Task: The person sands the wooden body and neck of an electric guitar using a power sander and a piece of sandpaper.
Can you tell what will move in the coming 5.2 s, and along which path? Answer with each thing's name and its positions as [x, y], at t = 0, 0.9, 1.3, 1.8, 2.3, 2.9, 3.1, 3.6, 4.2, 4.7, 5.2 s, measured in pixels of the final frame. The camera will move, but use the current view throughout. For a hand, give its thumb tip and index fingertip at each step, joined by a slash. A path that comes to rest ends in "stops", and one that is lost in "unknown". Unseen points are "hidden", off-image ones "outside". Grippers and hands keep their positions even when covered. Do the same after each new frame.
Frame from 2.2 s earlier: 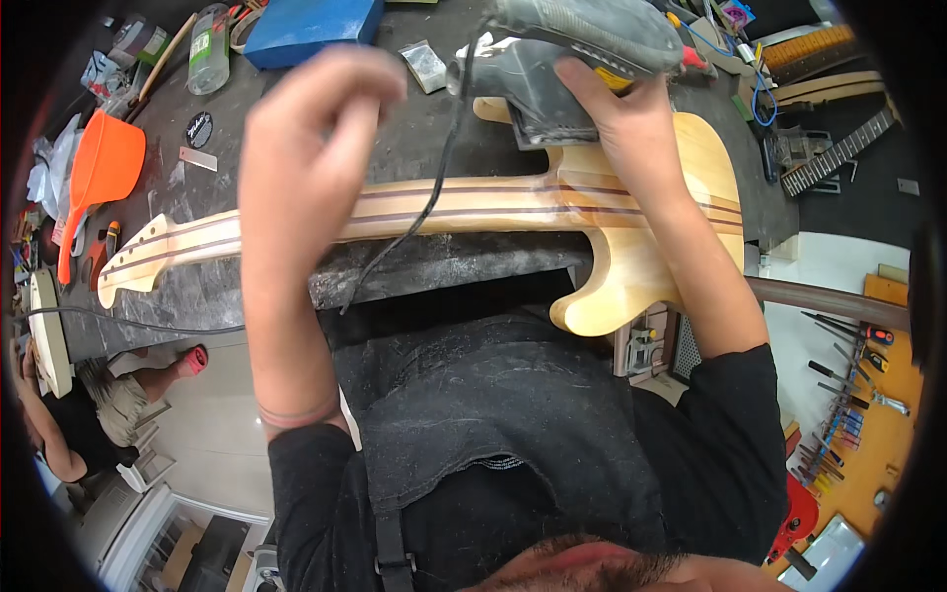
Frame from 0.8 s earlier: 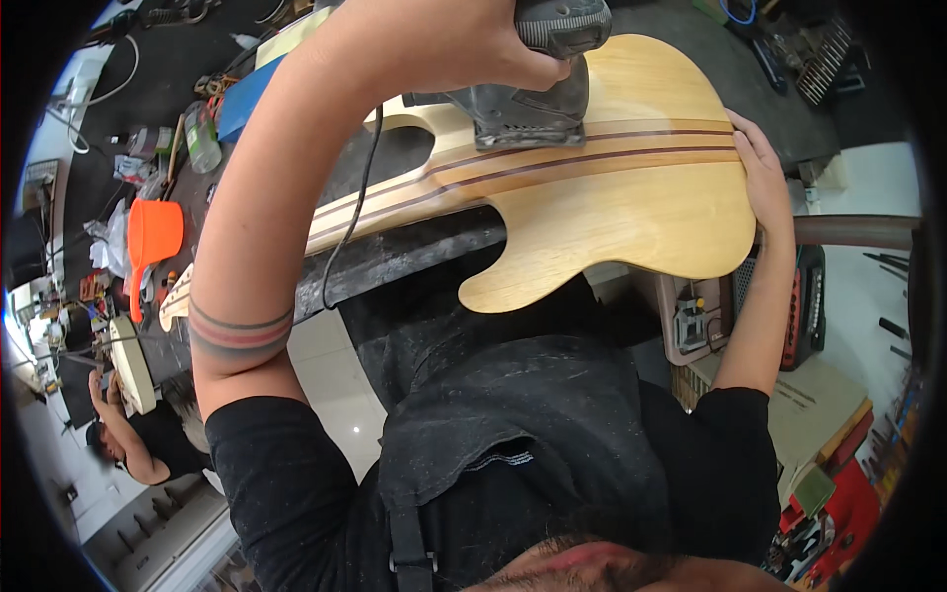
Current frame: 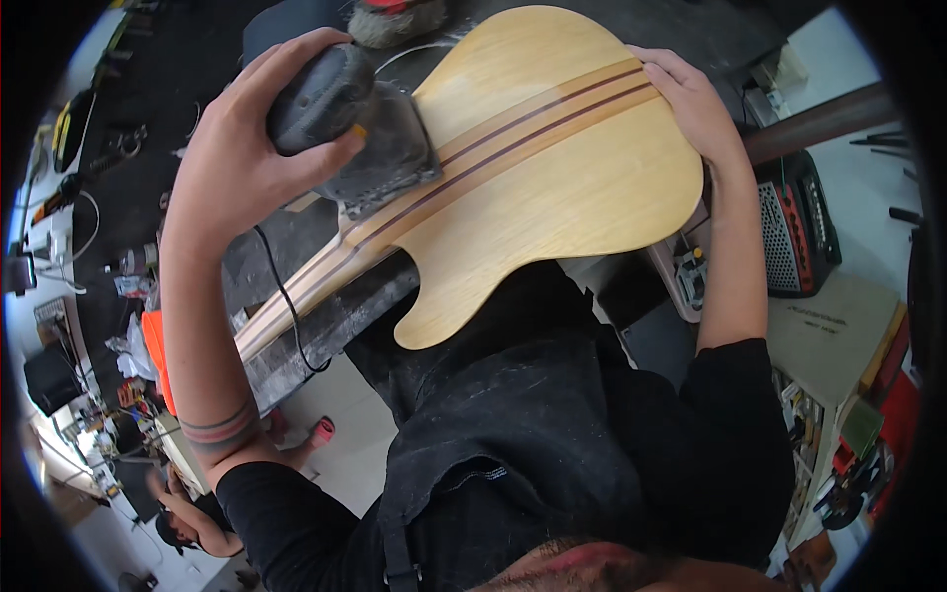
grey electric palm sander: [355, 130] [586, 39] [526, 17] [545, 24] [675, 103] [641, 164] [682, 112] [665, 214] [679, 168] [741, 200] [606, 246]
unfinished wooden electric guitar: [496, 163] [494, 159] [496, 148] [492, 154] [501, 159] [492, 180] [489, 172] [519, 162] [454, 254] [461, 248] [517, 131]
left hand: [340, 139]/[343, 42] [653, 3]/outside outside outside [729, 72]/[698, 9] [621, 199]/[658, 90] [690, 118]/[717, 38] [628, 242]/[713, 161] [652, 190]/[720, 118] [723, 215]/[762, 156] [561, 282]/[649, 186]
right hand: [647, 64]/[628, 53] [690, 119]/[655, 102] [695, 125]/[654, 108] [688, 171]/[645, 151] [687, 168]/[640, 139] [674, 163]/[625, 126] [683, 159]/[632, 119] [680, 160]/[636, 119] [684, 162]/[629, 126] [700, 186]/[657, 152] [677, 161]/[627, 125]

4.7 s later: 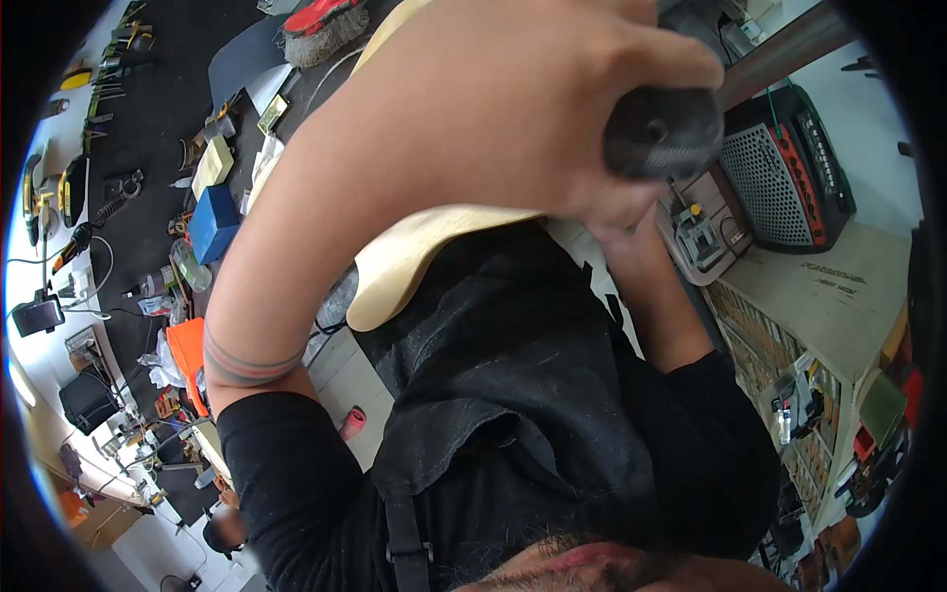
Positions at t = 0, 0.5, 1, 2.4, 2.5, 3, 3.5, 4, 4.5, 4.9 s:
grey electric palm sander: [658, 133] [473, 219] [588, 69] [560, 49] [543, 30] [498, 33] [501, 57] [484, 33] [516, 45] [524, 36]
unfinished wooden electric guitar: [422, 234] [472, 109] [453, 146] [439, 147] [436, 140] [424, 144] [424, 149] [427, 137] stops
left hand: [635, 156]/[679, 72] [439, 262]/[510, 144] [638, 21]/outside [603, 10]/outside outside outside [526, 39]/outside [477, 10]/outside [492, 22]/outside [504, 20]/outside
right hand: [649, 130]/[591, 102] [628, 108]/[564, 81] [630, 104]/[578, 75] [620, 100]/[563, 76] [617, 100]/[561, 76] [617, 100]/[560, 77] [641, 104]/[567, 73] [622, 108]/[558, 84] [620, 106]/[564, 74] [619, 105]/[556, 81]

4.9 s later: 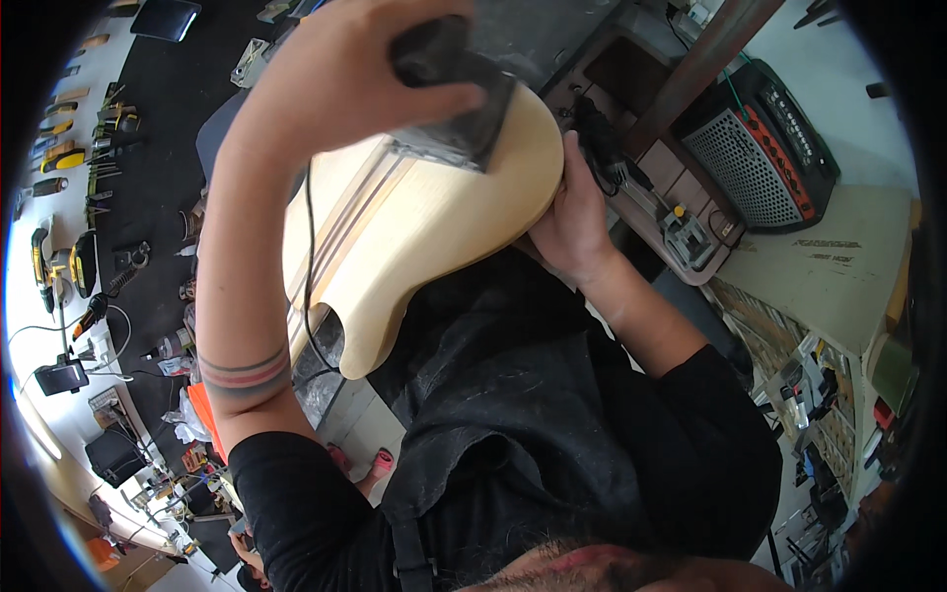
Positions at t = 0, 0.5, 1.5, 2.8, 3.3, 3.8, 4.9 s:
grey electric palm sander: [456, 92] [389, 94] [349, 156] [382, 69] [313, 151] [395, 70] [317, 308]
unfinished wooden electric guitar: [397, 195] [393, 193] [392, 216] [393, 196] [388, 204] [401, 196] [417, 194]
left hand: [435, 81]/[459, 18] [375, 73]/[386, 24] [344, 140]/[334, 87] [380, 11]/outside [300, 118]/[287, 88] [399, 10]/outside [314, 306]/[291, 269]
right hand: [572, 130]/[510, 118] [571, 127]/[506, 118] [576, 125]/[518, 114] [578, 134]/[531, 123] [579, 136]/[531, 124] [580, 133]/[522, 121] [571, 127]/[538, 112]

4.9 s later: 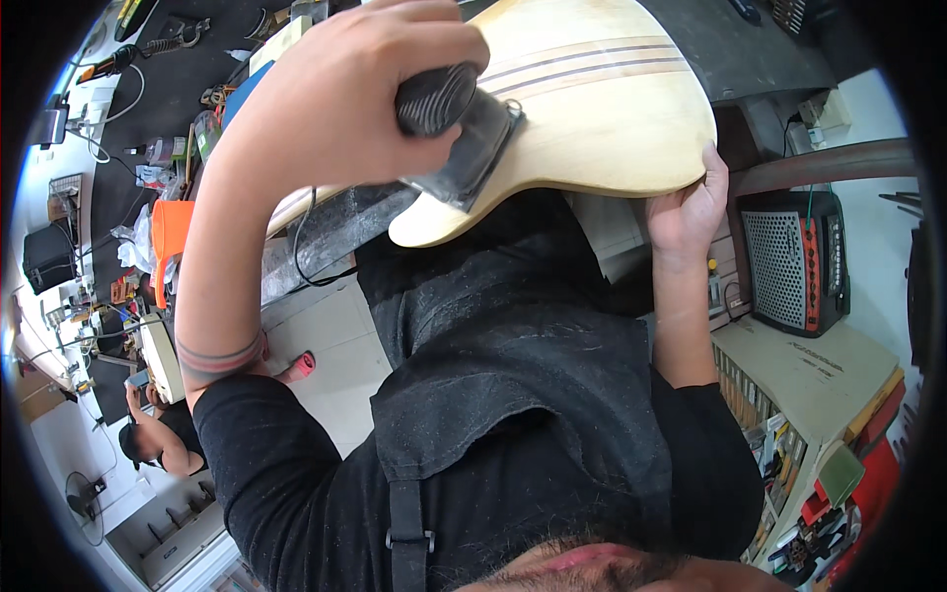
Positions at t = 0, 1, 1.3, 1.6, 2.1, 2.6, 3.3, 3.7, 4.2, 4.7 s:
grey electric palm sander: [459, 133] [513, 165] [395, 218] [477, 196] [465, 222] [456, 230] [477, 229] [430, 261] [463, 251] [443, 265]
unfinished wooden electric guitar: [540, 111] [622, 115] [526, 112] [630, 116] [633, 118] [636, 113] [668, 139] [674, 123] [685, 128] [683, 126]
left hand: [456, 129]/[462, 75] [528, 146]/[521, 100] [399, 226]/[412, 165] [467, 172]/[465, 128] [463, 192]/[459, 150] [451, 202]/[451, 164] [504, 162]/[497, 108] [435, 223]/[452, 157] [506, 195]/[507, 146] [479, 238]/[480, 186]
right hand: [711, 143]/[685, 115] [706, 137]/[685, 109] [711, 141]/[689, 114] [712, 136]/[689, 106] [713, 132]/[689, 103] [713, 131]/[690, 102] [719, 123]/[700, 95] [720, 125]/[701, 95] [725, 130]/[705, 97] [729, 130]/[709, 98]

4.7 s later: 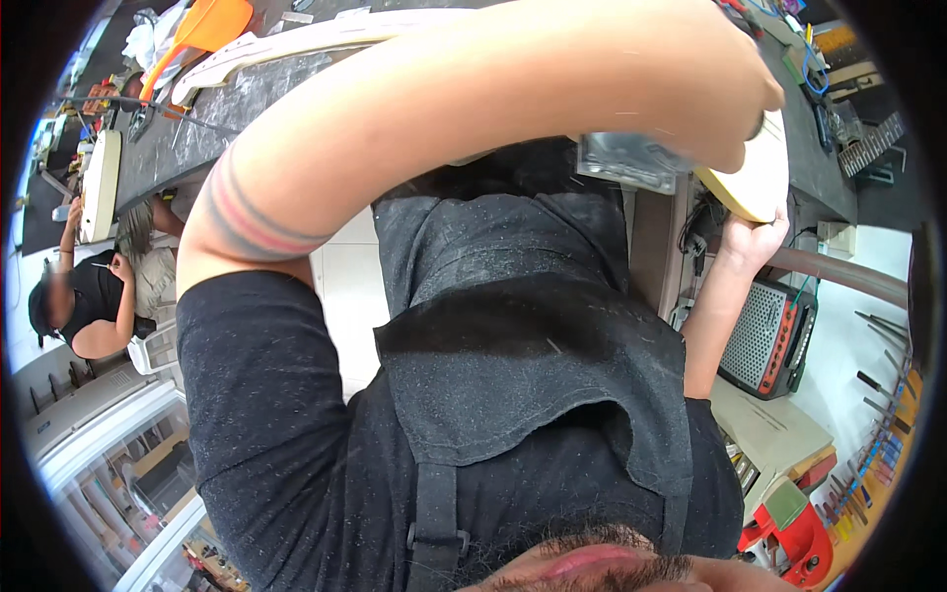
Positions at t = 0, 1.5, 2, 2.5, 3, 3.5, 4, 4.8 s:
grey electric palm sander: [639, 155] [661, 130] [636, 130] [628, 138] [642, 151] [732, 113] [757, 143] [732, 101]
unfinished wooden electric guitar: [743, 181] [733, 159] [733, 159] [735, 164] [738, 175] [651, 118] [638, 50] [688, 123]
left hand: [720, 149]/[719, 120] [735, 144]/[769, 100] [709, 135]/[745, 87] [699, 138]/[740, 89] [714, 157]/[756, 106] [780, 115]/[806, 91] [791, 137]/[808, 132] [771, 102]/[791, 96]
right hand: [776, 201]/[771, 173] [774, 190]/[766, 162] [775, 192]/[768, 164] [774, 193]/[768, 165] [774, 197]/[767, 169] [782, 210]/[769, 177] [747, 194]/[769, 182] [772, 212]/[779, 199]

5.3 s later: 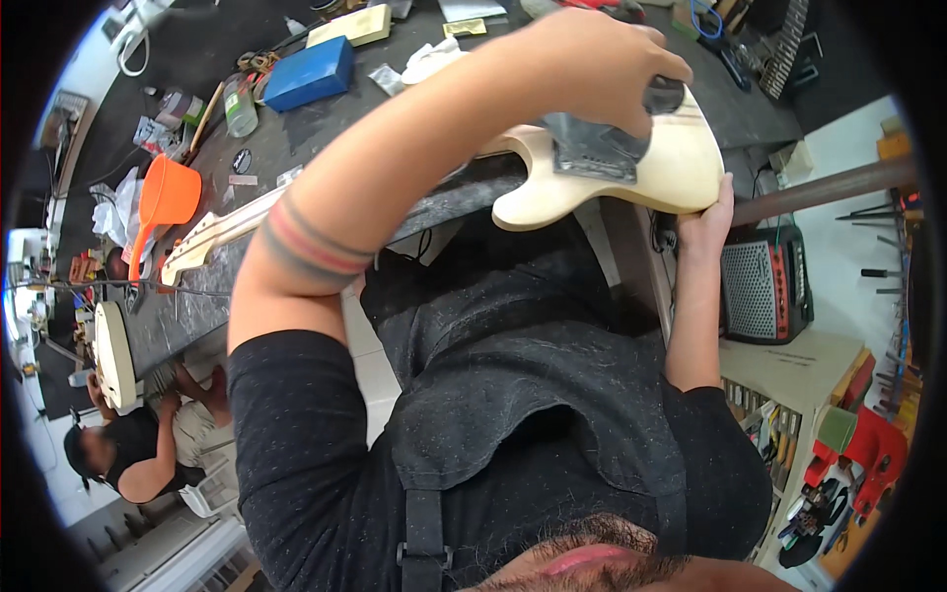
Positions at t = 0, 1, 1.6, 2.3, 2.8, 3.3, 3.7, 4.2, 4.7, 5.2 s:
grey electric palm sander: [607, 136] [551, 106] [524, 109] [492, 88] [486, 90] [515, 90] [608, 153] [570, 183] [654, 165] [678, 172]
unfinished wooden electric guitar: [570, 170] [576, 156] [575, 153] [564, 139] [560, 138] [564, 141] [542, 176] [618, 142] [645, 166] [548, 173]
left hand: [629, 115]/[672, 71] [569, 77]/[599, 25] [551, 76]/[583, 26] [516, 60]/[536, 9] [515, 59]/[536, 6] [550, 57]/[573, 3] [641, 125]/[674, 86] [561, 183]/[633, 136] [654, 158]/[708, 121] [697, 148]/[729, 117]

